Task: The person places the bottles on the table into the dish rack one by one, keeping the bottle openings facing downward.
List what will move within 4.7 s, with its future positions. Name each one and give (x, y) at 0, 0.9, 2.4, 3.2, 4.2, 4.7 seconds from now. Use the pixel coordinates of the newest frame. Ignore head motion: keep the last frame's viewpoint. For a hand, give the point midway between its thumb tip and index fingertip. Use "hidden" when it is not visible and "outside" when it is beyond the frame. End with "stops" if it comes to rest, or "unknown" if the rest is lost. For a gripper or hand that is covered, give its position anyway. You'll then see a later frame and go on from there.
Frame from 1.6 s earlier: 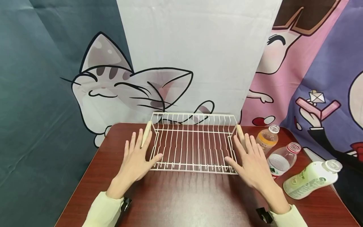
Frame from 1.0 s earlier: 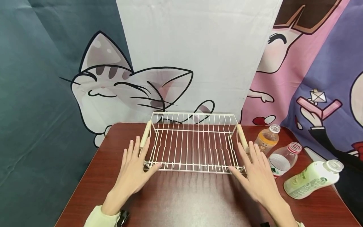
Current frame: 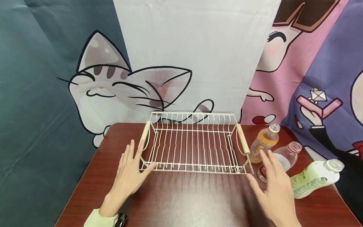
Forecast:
pale green and white bottle: (312, 178) (312, 178) (324, 176) (310, 173) (262, 163) (239, 162)
left hand: (147, 152) (147, 152) (148, 152) (147, 152) (159, 152) (183, 152)
right hand: (254, 163) (340, 179) (330, 173) (310, 166) (256, 162) (231, 162)

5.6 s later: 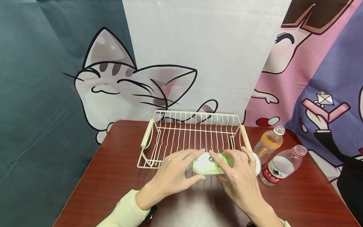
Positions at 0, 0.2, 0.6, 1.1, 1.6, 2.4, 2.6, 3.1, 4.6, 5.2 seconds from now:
pale green and white bottle: (222, 164) (221, 164) (219, 162) (213, 146) (217, 148) (212, 144) (212, 138) (211, 119) (172, 114) (168, 119)
left hand: (205, 165) (204, 166) (201, 165) (194, 155) (198, 158) (194, 158) (182, 151) (156, 147) (156, 151) (157, 152)
right hand: (214, 165) (214, 165) (211, 164) (233, 163) (235, 142) (227, 132) (225, 126) (220, 105) (175, 99) (169, 105)

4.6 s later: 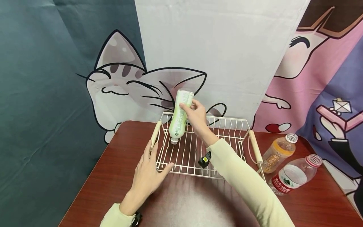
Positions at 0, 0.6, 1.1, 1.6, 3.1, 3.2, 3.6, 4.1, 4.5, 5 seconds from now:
pale green and white bottle: (180, 117) (175, 121) stops
right hand: (183, 101) (177, 107) (175, 109) (175, 109) (179, 109) (182, 107) (198, 99) (224, 119) (240, 137) (259, 148)

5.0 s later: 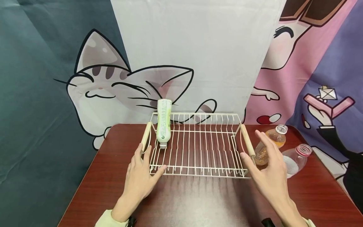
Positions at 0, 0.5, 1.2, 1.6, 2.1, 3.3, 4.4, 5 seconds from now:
clear bottle with red label: (288, 165) (288, 165) (288, 165) (288, 165) (286, 165) (288, 164) (266, 159) (240, 165)
left hand: (156, 156) (157, 156) (157, 156) (157, 156) (157, 156) (157, 156) (167, 159) (184, 170)
right hand: (250, 143) (266, 151) (302, 158) (307, 160) (289, 162) (287, 162) (269, 159) (244, 164)

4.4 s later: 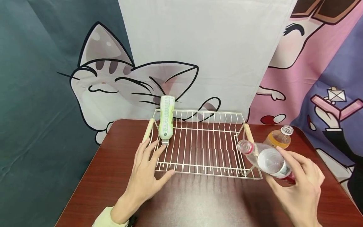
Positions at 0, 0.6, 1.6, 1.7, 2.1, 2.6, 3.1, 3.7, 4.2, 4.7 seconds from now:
clear bottle with red label: (271, 161) (244, 166) (225, 176) (225, 177) (223, 180) (222, 181) (222, 180) (218, 164) (220, 164) (221, 163)
left hand: (170, 157) (186, 168) (205, 179) (205, 180) (208, 183) (208, 183) (207, 183) (197, 171) (198, 172) (200, 174)
right hand: (274, 161) (248, 165) (225, 176) (225, 177) (222, 180) (221, 179) (220, 178) (262, 162) (239, 163) (238, 161)

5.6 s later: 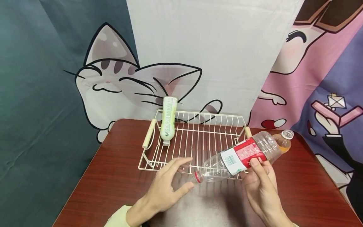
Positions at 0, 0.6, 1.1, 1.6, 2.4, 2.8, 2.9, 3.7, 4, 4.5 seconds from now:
clear bottle with red label: (237, 159) (255, 144) (243, 134) (234, 128) (211, 113) (203, 109) (202, 108) (194, 113) (191, 114) (187, 118)
left hand: (192, 172) (167, 156) (158, 156) stops
right hand: (252, 153) (268, 135) (254, 125) (243, 114) (215, 98) (206, 95) (204, 94) (196, 100) (192, 102) (188, 105)

